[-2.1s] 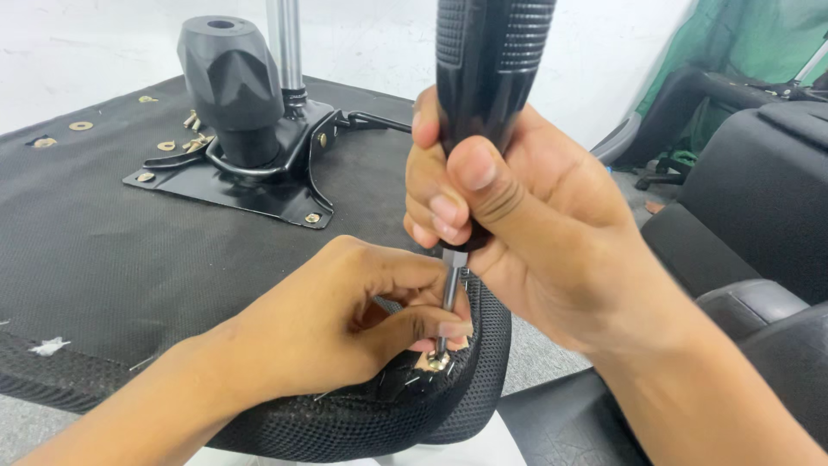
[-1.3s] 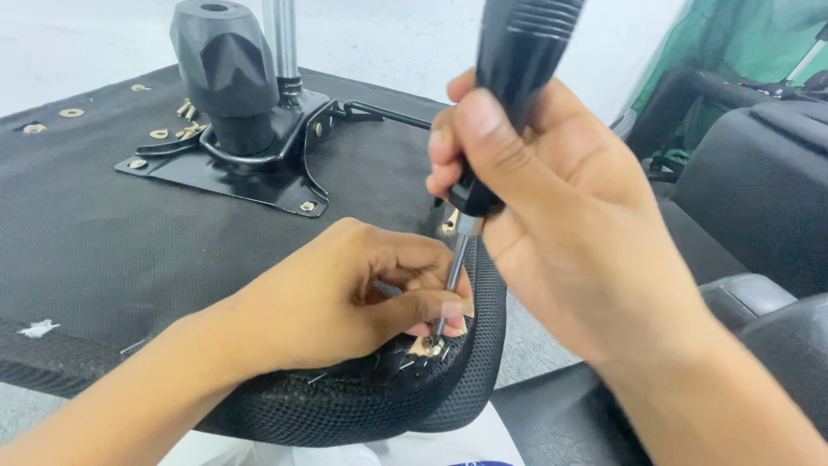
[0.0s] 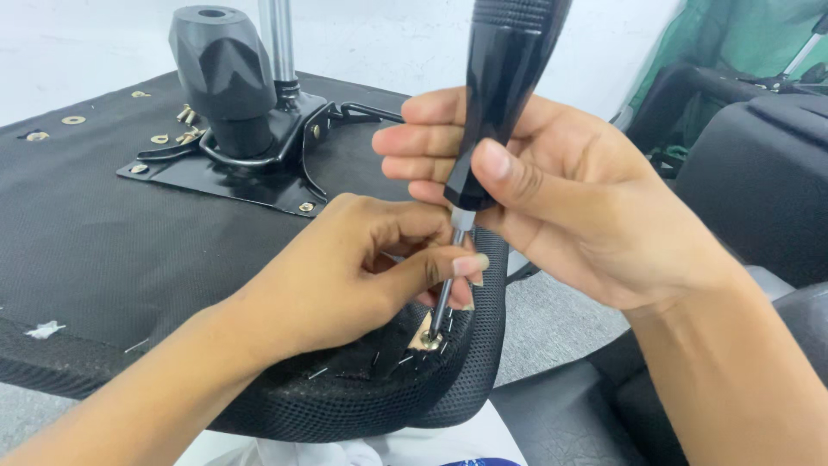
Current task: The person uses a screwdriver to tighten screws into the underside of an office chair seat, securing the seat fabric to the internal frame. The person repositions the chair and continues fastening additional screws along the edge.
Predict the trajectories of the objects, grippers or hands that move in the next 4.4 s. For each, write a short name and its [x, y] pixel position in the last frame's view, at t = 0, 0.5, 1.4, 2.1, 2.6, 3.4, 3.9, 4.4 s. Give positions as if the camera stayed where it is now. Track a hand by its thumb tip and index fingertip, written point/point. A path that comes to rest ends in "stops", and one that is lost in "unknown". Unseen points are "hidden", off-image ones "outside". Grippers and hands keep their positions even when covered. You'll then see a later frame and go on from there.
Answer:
black-handled screwdriver: [489, 123] [480, 122] [471, 124] [455, 126] [471, 131] [467, 141] [455, 138] [455, 123]
left hand: [477, 261]/[462, 289] [465, 257]/[464, 285] [454, 266]/[459, 267] [462, 264]/[456, 281] [461, 268]/[473, 273] [466, 270]/[452, 282] [458, 275]/[464, 273] [463, 238]/[469, 239]
right hand: [482, 149]/[431, 120] [466, 172]/[434, 140] [462, 185]/[435, 143] [466, 147]/[420, 118] [476, 174]/[442, 136] [448, 192]/[430, 142] [449, 194]/[436, 131] [446, 183]/[444, 122]

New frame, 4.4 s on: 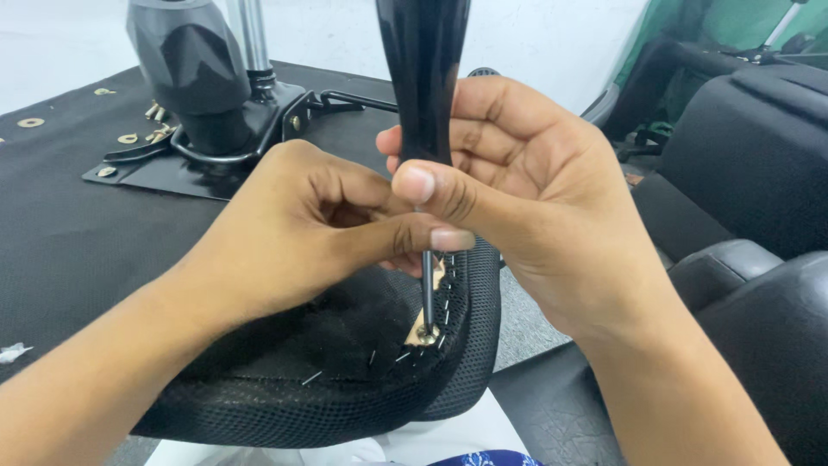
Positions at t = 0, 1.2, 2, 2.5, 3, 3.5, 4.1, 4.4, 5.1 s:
black-handled screwdriver: [424, 110] [429, 101] [428, 100] [429, 102] [431, 103] [451, 105] [441, 111] [425, 107] [420, 107]
left hand: [440, 232]/[448, 233] [418, 201]/[438, 162] [421, 206]/[443, 142] [420, 208]/[450, 147] [433, 225]/[444, 204] [427, 208]/[448, 211] [424, 236]/[448, 221] [420, 227]/[443, 229] [430, 222]/[440, 244]
right hand: [416, 175]/[414, 110] [423, 148]/[414, 116] [464, 119]/[393, 110] [440, 127]/[410, 115] [429, 118]/[387, 125] [420, 151]/[428, 126] [416, 166]/[427, 117] [424, 132]/[391, 88] [412, 135]/[377, 104]

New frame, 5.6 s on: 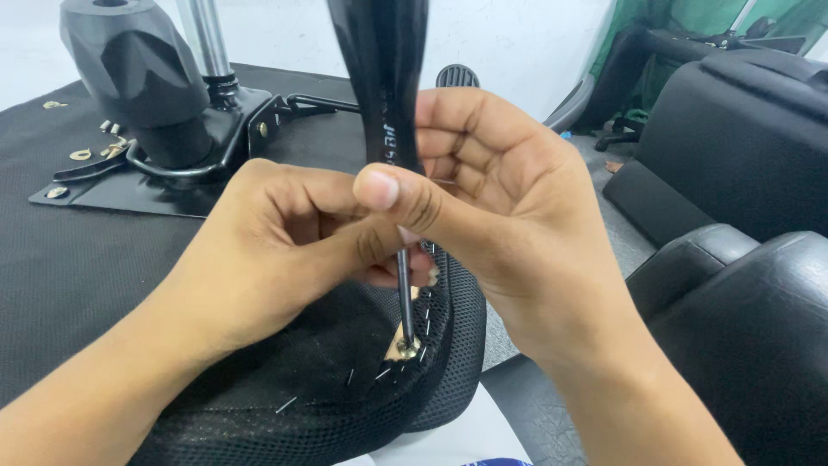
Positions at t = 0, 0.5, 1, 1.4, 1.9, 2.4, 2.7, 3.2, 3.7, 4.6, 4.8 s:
left hand: [399, 222]/[423, 241] [408, 225]/[436, 246] [402, 237]/[423, 253] [398, 236]/[416, 250] [406, 241]/[408, 262] [403, 250]/[410, 255] [405, 253]/[420, 246] [409, 252]/[423, 252] [413, 256]/[432, 251] [413, 263]/[425, 280] [409, 273]/[427, 282]
right hand: [378, 182]/[395, 133] [402, 153]/[375, 126] [365, 188]/[340, 119] [378, 204]/[391, 147] [384, 159]/[347, 119] [373, 177]/[355, 127] [356, 197]/[362, 133] [394, 177]/[372, 130] [374, 180]/[363, 123] [390, 159]/[345, 124] [401, 157]/[351, 151]

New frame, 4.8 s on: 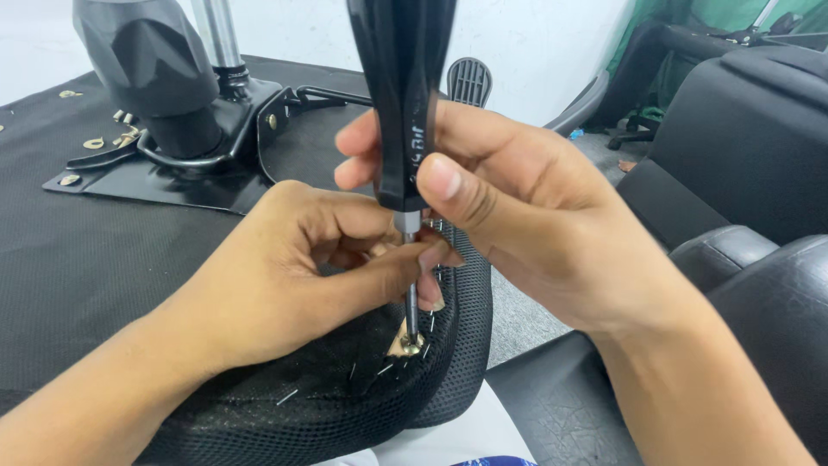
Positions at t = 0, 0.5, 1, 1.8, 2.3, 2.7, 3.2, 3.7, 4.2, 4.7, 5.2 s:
black-handled screwdriver: [406, 123] [403, 125] [412, 124] [409, 120] [393, 127] [409, 123] [432, 121] [426, 120] [426, 114] [430, 120] [442, 122]
left hand: [420, 268]/[438, 277] [421, 258]/[438, 268] [426, 272]/[450, 267] [428, 268]/[451, 269] [433, 264]/[447, 265] [429, 277]/[451, 268] [429, 276]/[432, 282] [421, 284]/[440, 275] [430, 286]/[410, 300] [424, 295]/[423, 297] [418, 294]/[432, 300]
right hand: [419, 149]/[366, 142] [393, 179]/[408, 150] [419, 161]/[377, 133] [410, 156]/[376, 119] [381, 182]/[387, 134] [418, 157]/[384, 138] [404, 216]/[382, 157] [410, 225]/[412, 153] [428, 200]/[396, 227] [420, 222]/[399, 203] [413, 201]/[408, 161]

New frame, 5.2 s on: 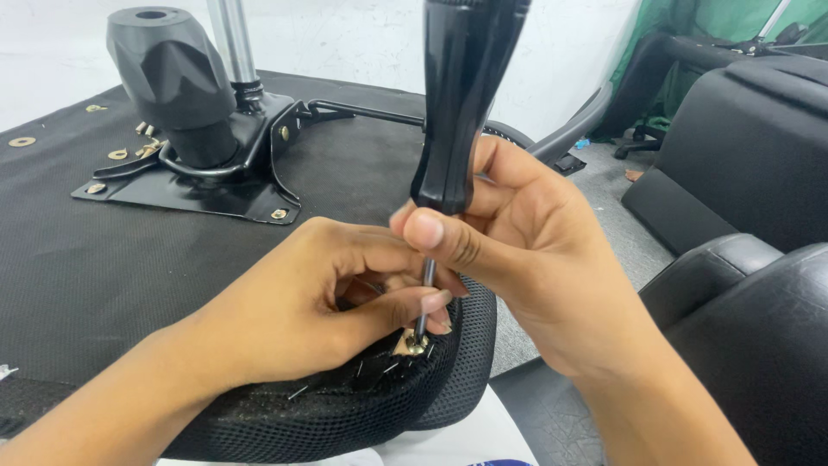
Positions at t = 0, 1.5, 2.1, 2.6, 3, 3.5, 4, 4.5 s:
black-handled screwdriver: [449, 136] [410, 139] [409, 138] [419, 147] [397, 150] [446, 137] [437, 129] [443, 135]
left hand: [425, 302]/[439, 308] [428, 306]/[395, 310] [437, 304]/[438, 295] [425, 301]/[440, 297] [416, 306]/[434, 307] [438, 291]/[451, 294] [433, 296]/[449, 308] [440, 302]/[446, 292]
right hand: [421, 213]/[416, 173] [425, 199]/[389, 158] [440, 175]/[379, 136] [410, 211]/[419, 143] [422, 194]/[378, 134] [420, 208]/[449, 144] [434, 170]/[394, 145] [415, 202]/[430, 155]

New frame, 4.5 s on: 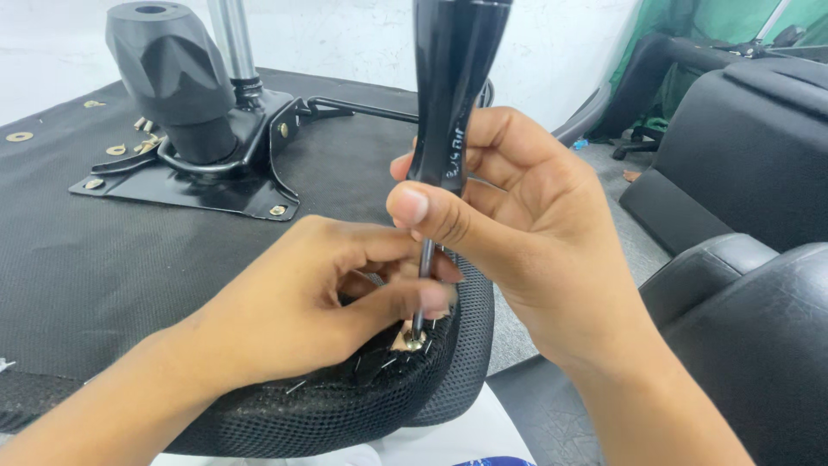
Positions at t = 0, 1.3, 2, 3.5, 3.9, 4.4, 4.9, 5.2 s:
black-handled screwdriver: [442, 132] [441, 128] [442, 133] [466, 148] [453, 147] [456, 150] [431, 149] [445, 145]
left hand: [439, 300]/[445, 291] [424, 301]/[443, 294] [428, 303]/[446, 302] [431, 308]/[428, 324] [427, 318]/[433, 317] [444, 316]/[433, 314] [428, 315]/[433, 318] [429, 315]/[419, 318]
right hand: [414, 200]/[429, 152] [467, 149]/[397, 132] [436, 156]/[397, 128] [436, 209]/[461, 142] [444, 195]/[407, 129] [416, 223]/[446, 145] [430, 195]/[384, 134] [446, 205]/[419, 148]

